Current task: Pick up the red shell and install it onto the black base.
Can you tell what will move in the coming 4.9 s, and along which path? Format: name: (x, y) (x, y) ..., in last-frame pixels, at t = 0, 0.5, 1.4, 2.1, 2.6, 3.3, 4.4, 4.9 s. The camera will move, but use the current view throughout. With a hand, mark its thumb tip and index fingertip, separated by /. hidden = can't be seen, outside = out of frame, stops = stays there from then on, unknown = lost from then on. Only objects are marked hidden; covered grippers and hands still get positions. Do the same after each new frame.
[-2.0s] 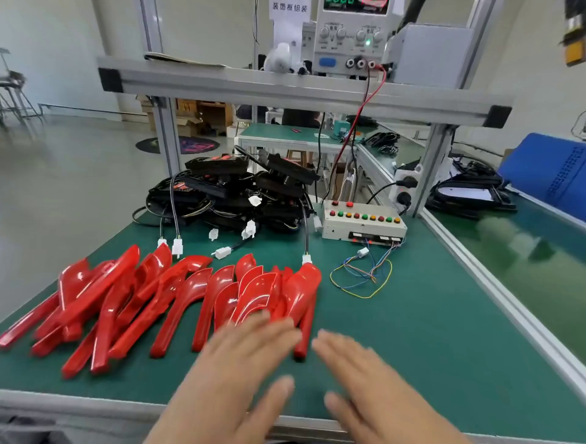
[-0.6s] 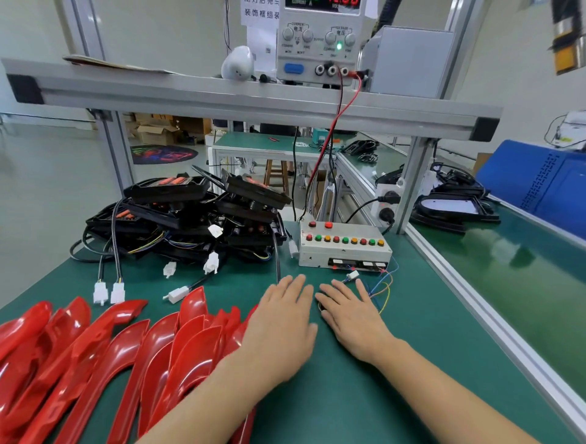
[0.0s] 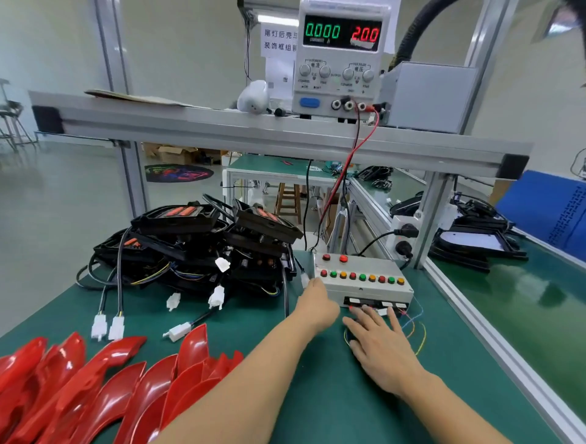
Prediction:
black tail light base with cable: (267, 225) (267, 225) (280, 208) (416, 381) (375, 421) outside (375, 418) (376, 421)
curved red shell: outside outside outside outside outside (327, 381) (410, 397) (406, 386)
left hand: (325, 308)/(321, 282) (259, 286)/(274, 269) (238, 255)/(245, 251) (266, 358)/(285, 348) (283, 401)/(269, 359) (309, 286)/(307, 286) (325, 357)/(322, 359) (373, 332)/(361, 341)
right hand: (350, 332)/(341, 310) (296, 214)/(302, 232) (306, 234)/(301, 240) (469, 428)/(456, 442) (417, 438)/outside outside/(398, 415) (417, 411)/(422, 419) (409, 421)/(400, 389)

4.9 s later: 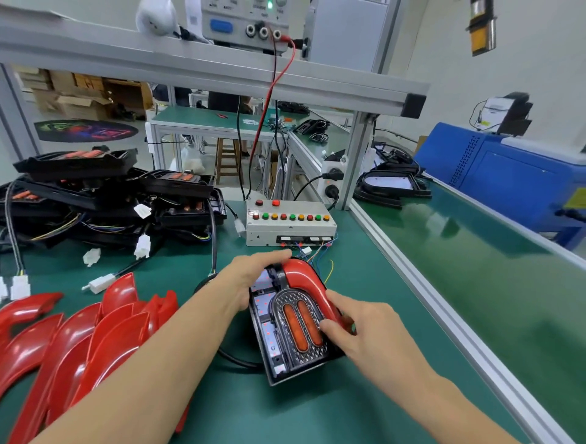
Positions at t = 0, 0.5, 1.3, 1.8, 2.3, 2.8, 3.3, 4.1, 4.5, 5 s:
black tail light base with cable: (295, 322) (294, 320) (287, 316) (294, 312) (287, 311) (278, 310) (252, 316) stops
curved red shell: (311, 284) (315, 284) (303, 275) (310, 280) (304, 279) (295, 276) (307, 287) (307, 287) (307, 287) hidden
curved red shell: (20, 311) (20, 311) (20, 311) (20, 311) (20, 311) outside outside (97, 242) (180, 248) (265, 267)
left hand: (295, 257)/(287, 268) (295, 254)/(290, 252) (290, 251)/(288, 251) (288, 252)/(288, 255) (274, 254)/(268, 250) (109, 242)/(130, 232) (41, 300)/(30, 290) (155, 196)/(139, 194) (214, 212)/(201, 222) (248, 235)/(248, 244)
right hand: (319, 315)/(315, 295) (318, 327)/(313, 306) (314, 292)/(319, 272) (314, 294)/(313, 312) (310, 288)/(317, 313) (305, 284)/(304, 286) (201, 282)/(194, 263) (118, 292)/(142, 230) (197, 292)/(200, 251) (286, 289)/(270, 264)

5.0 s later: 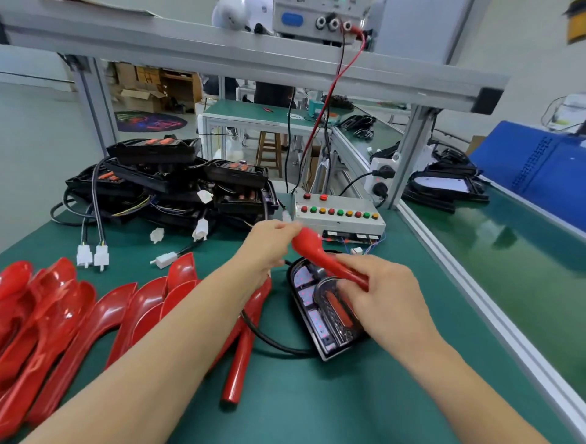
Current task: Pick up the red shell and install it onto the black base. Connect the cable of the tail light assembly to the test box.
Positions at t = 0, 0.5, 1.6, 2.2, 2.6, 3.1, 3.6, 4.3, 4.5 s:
black tail light base with cable: (328, 311) (336, 311) (371, 282) (364, 268) (376, 274) (380, 274) (391, 273) (448, 266) (442, 268)
curved red shell: hidden hidden (379, 270) (370, 243) (380, 250) (389, 252) (403, 255) (476, 263) (469, 261)
curved red shell: (325, 258) (341, 276) (335, 275) (336, 272) (340, 276) (344, 275) (351, 276) (418, 245) (412, 248)
curved red shell: (255, 302) (255, 302) (255, 302) (255, 302) (255, 302) (255, 302) (255, 302) (322, 311) (331, 303)
left hand: (301, 226)/(300, 234) (296, 275)/(291, 280) (317, 231)/(333, 239) (322, 229)/(314, 217) (333, 233)/(328, 222) (335, 235)/(325, 224) (355, 229)/(357, 214) (324, 321)/(306, 280) (302, 311)/(307, 283)
right hand: (339, 282)/(324, 255) (352, 286)/(351, 274) (332, 324)/(341, 294) (388, 304)/(398, 297) (356, 318)/(342, 303) (355, 322)/(346, 303) (418, 287)/(381, 280) (468, 257)/(432, 251) (462, 258)/(423, 253)

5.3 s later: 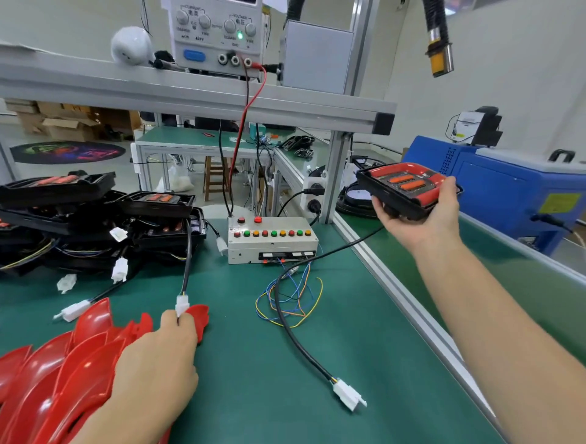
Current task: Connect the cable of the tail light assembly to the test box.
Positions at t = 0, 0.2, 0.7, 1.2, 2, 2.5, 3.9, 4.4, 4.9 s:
black tail light base with cable: (407, 188) (409, 188) (404, 271) (374, 303) (359, 301) (347, 307) stops
curved red shell: (428, 183) (432, 185) (428, 267) (392, 291) (371, 282) hidden hidden hidden hidden
curved red shell: (389, 171) (394, 173) (380, 256) (348, 297) (339, 295) stops
curved red shell: (195, 322) (202, 321) (225, 343) stops
white test connector with colored wires: (291, 272) (291, 272) (291, 272) (291, 272) (291, 272) (291, 272) (271, 264) (269, 286) (249, 252)
left hand: (197, 345)/(197, 316) (216, 355)/(200, 310) (318, 375)/(347, 364) (285, 277)/(300, 276) (316, 274)/(321, 275) (311, 264)/(313, 246) (242, 287)/(257, 280) (261, 282)/(252, 283) (234, 254)/(244, 253)
right hand: (442, 168)/(404, 184) (446, 166)/(407, 185) (421, 256)/(395, 262) (381, 281)/(377, 300) (377, 271)/(384, 276) (329, 250)/(322, 249) (343, 237)/(331, 230) (332, 244)/(322, 231) (325, 247)/(317, 234)

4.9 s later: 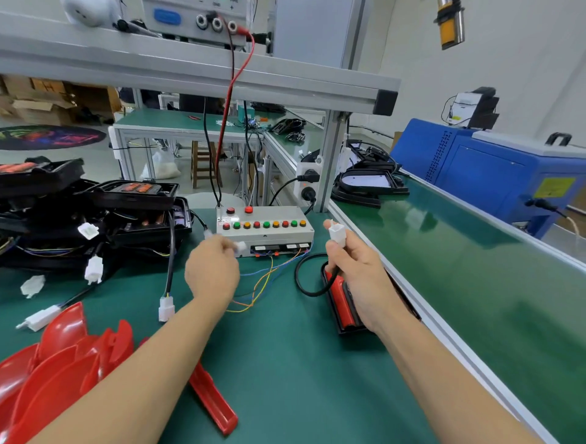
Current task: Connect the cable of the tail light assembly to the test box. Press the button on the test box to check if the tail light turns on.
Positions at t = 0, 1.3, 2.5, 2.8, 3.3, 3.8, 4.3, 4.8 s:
black tail light base with cable: (346, 304) (346, 304) (346, 304) (353, 293) (362, 297) (368, 301) (364, 297) (365, 296)
curved red shell: hidden (384, 284) (384, 284) (358, 264) (378, 275) (383, 281) stops
white test connector with colored wires: (240, 247) (285, 238) (276, 271) (291, 349) stops
left hand: (224, 249)/(234, 248) (273, 240)/(284, 242) (271, 270)/(274, 277) (281, 243)/(271, 221) (265, 250)/(257, 203) (251, 252)/(259, 205) (251, 269)/(264, 219) (252, 276)/(264, 216)
right hand: (324, 242)/(315, 227) (302, 237)/(284, 243) (279, 270)/(281, 268) (330, 261)/(331, 241) (363, 285)/(373, 273) (375, 292)/(367, 291) (376, 282)/(365, 290) (378, 289)/(367, 292)

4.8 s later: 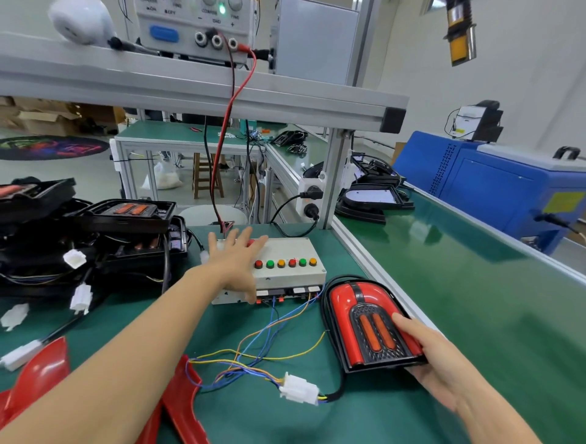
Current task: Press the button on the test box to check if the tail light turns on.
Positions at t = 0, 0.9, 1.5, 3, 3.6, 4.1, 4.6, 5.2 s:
left hand: (252, 302)/(265, 235) (263, 311)/(266, 254) (241, 287)/(225, 257) (216, 298)/(224, 256) (238, 284)/(234, 249) (325, 277)/(297, 248) (334, 279)/(299, 251) (326, 270)/(302, 254)
right hand: (389, 321)/(376, 322) (395, 309)/(378, 316) (401, 318)/(381, 314) (408, 325)/(382, 321) (406, 324)/(381, 324) (407, 325)/(382, 322) (406, 323)/(381, 320) (413, 327)/(389, 325)

